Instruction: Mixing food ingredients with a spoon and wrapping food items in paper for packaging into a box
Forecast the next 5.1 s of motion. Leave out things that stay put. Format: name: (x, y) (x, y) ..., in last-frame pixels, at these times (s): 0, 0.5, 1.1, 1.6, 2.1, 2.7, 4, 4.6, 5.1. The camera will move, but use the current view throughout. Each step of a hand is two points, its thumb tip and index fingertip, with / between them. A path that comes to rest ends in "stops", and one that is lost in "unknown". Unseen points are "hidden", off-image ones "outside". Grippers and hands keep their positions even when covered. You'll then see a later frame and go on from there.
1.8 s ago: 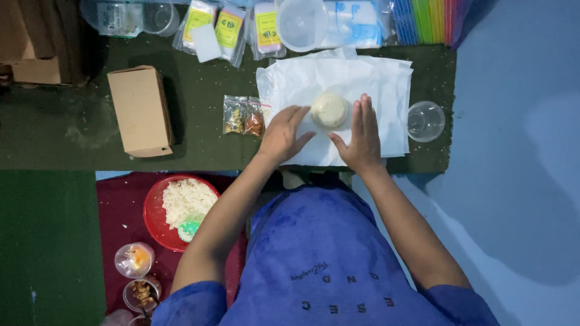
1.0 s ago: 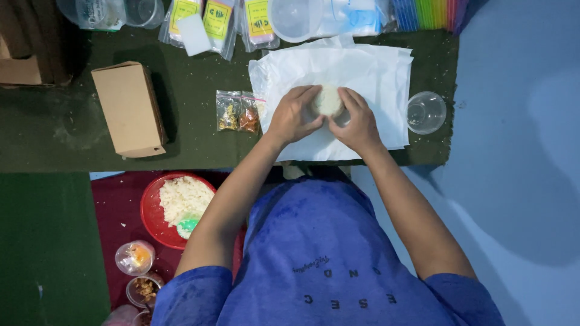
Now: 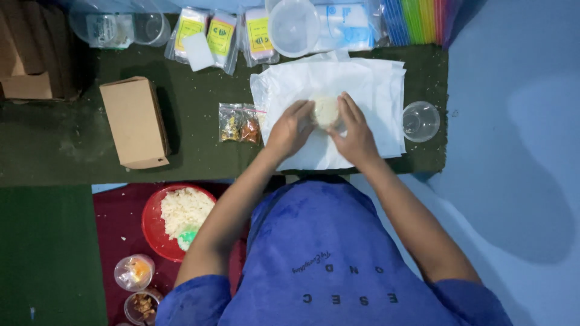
brown cardboard food box: (134, 123) (134, 123) (129, 116) (142, 119) (146, 118) (153, 125) (171, 127) (208, 128) (201, 129)
clear condiment sachets: (241, 124) (241, 124) (241, 124) (241, 124) (241, 124) (241, 124) (237, 110) (223, 120) (221, 115)
left hand: (312, 127)/(314, 102) (193, 123)/(165, 104) (155, 141)/(124, 128) (112, 145)/(113, 134) (94, 158)/(112, 150) (141, 161)/(148, 164) (227, 162)/(226, 152) (258, 162)/(258, 160) (236, 144)/(217, 124)
right hand: (327, 129)/(339, 97) (310, 149)/(316, 117) (275, 158)/(272, 127) (269, 162)/(265, 132) (214, 170)/(185, 150) (218, 175)/(192, 158) (248, 111)/(245, 109) (238, 114)/(231, 99) (256, 131)/(262, 107)

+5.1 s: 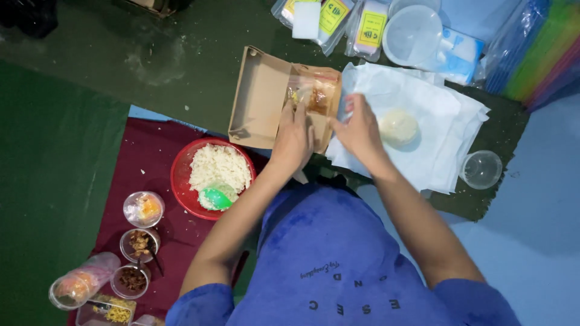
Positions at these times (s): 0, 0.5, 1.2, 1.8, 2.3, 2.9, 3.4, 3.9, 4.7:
brown cardboard food box: (281, 100) (286, 103) (293, 105) stops
clear condiment sachets: (309, 94) (321, 94) stops
left hand: (311, 127)/(300, 102) (327, 138)/(320, 91) (338, 162)/(345, 138) (386, 129)/(397, 112) (388, 128)/(394, 117) (386, 143)/(397, 116) (385, 141)/(398, 116) (415, 143)/(394, 112) (418, 133)/(393, 114)
right hand: (330, 122)/(347, 101) (329, 139)/(339, 129) (409, 146)/(447, 135) (401, 148)/(418, 126) (394, 144)/(413, 125) (393, 150)/(410, 121) (394, 148)/(411, 121) (403, 155)/(422, 129) (396, 156)/(420, 133)

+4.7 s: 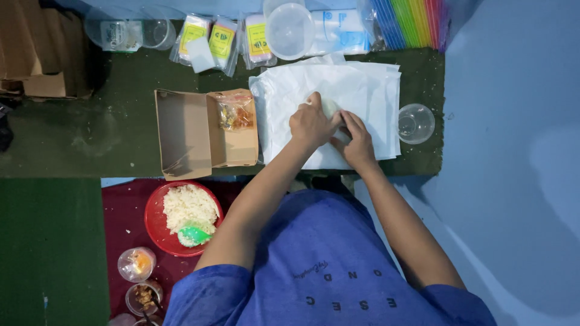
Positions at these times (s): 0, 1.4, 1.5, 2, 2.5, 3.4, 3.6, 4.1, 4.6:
clear plastic rice mould cup: (329, 112) (324, 114) (324, 114) (327, 116) (327, 118) (322, 122) (325, 116) (328, 118) (321, 118)
moulded white rice portion: (329, 110) (324, 114) (324, 114) (327, 116) (327, 118) (321, 122) (325, 116) (328, 118) (321, 118)
left hand: (338, 111)/(312, 102) (321, 134)/(321, 97) (322, 133)/(323, 97) (323, 133)/(325, 99) (315, 144)/(326, 98) (322, 139)/(328, 100) (320, 136)/(325, 98) (325, 142)/(328, 101) (317, 144)/(319, 93)
right hand: (329, 139)/(342, 110) (327, 139)/(339, 111) (327, 137)/(339, 110) (332, 128)/(342, 108) (332, 124)/(341, 108) (310, 147)/(321, 113) (313, 147)/(331, 111) (320, 142)/(340, 108) (318, 141)/(327, 102)

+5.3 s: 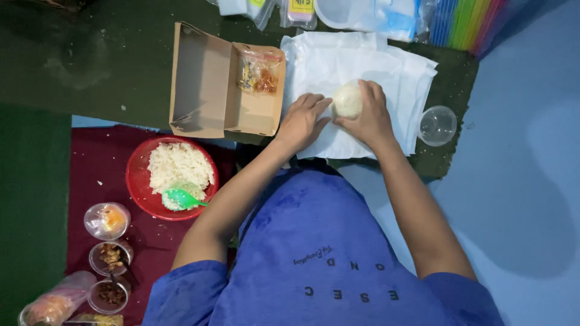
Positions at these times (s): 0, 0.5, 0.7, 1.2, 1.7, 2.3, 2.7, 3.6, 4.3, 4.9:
left hand: (328, 120)/(331, 100) (340, 110)/(341, 101) (340, 109)/(343, 95) (338, 101)/(341, 94) (337, 96)/(337, 93) (343, 88)/(341, 89) (345, 121)/(352, 87) (329, 123)/(333, 91) (333, 122)/(342, 83) (336, 137)/(333, 85)
right hand: (334, 124)/(360, 83) (343, 128)/(362, 87) (343, 125)/(362, 86) (342, 128)/(362, 88) (342, 128)/(363, 88) (339, 128)/(362, 90) (349, 123)/(361, 87) (341, 121)/(359, 90) (340, 121)/(360, 88) (335, 124)/(351, 85)

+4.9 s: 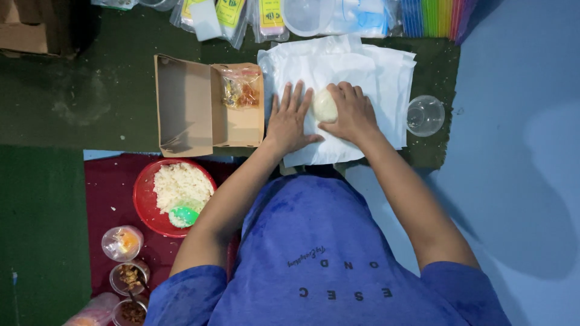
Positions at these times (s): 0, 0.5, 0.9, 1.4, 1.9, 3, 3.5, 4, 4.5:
left hand: (321, 141)/(310, 90) (320, 142)/(310, 90) (319, 143)/(307, 92) (322, 135)/(314, 91) (340, 132)/(343, 88) (335, 130)/(338, 86) (330, 130)/(333, 83) (332, 135)/(326, 83) (325, 113)/(312, 97)
right hand: (319, 127)/(329, 88) (324, 124)/(336, 84) (324, 122)/(335, 88) (324, 124)/(340, 83) (326, 128)/(342, 85) (341, 142)/(377, 111) (345, 121)/(360, 90) (334, 112)/(342, 103) (332, 108)/(342, 101)

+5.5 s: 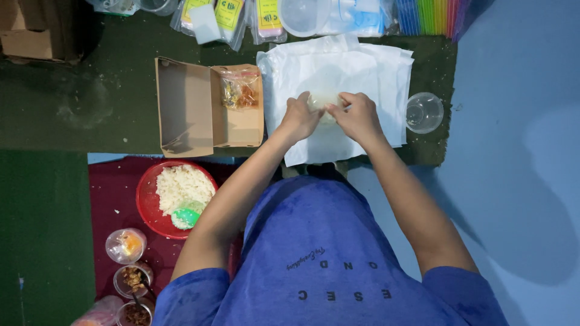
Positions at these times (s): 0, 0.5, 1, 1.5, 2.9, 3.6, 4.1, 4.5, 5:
clear plastic rice mould cup: (324, 105) (327, 94) (328, 103) (381, 100) (421, 133) stops
white wrapping paper sheet: (326, 108) (326, 108) (326, 108) (326, 108) (327, 102) (327, 91) (325, 92) (326, 93) (332, 95)
left hand: (322, 109)/(308, 96) (324, 109)/(312, 74) (322, 84)/(312, 102) (338, 112)/(335, 108) (306, 149)/(304, 148) (301, 104)/(303, 100) (301, 107)/(296, 110) (301, 83)/(307, 61) (321, 81)/(318, 77)
right hand: (329, 106)/(340, 99) (345, 81)/(347, 77) (340, 122)/(349, 88) (397, 106)/(395, 109) (356, 155)/(351, 141) (357, 107)/(359, 105) (327, 127)/(319, 118) (321, 136)/(320, 113) (328, 126)/(320, 109)

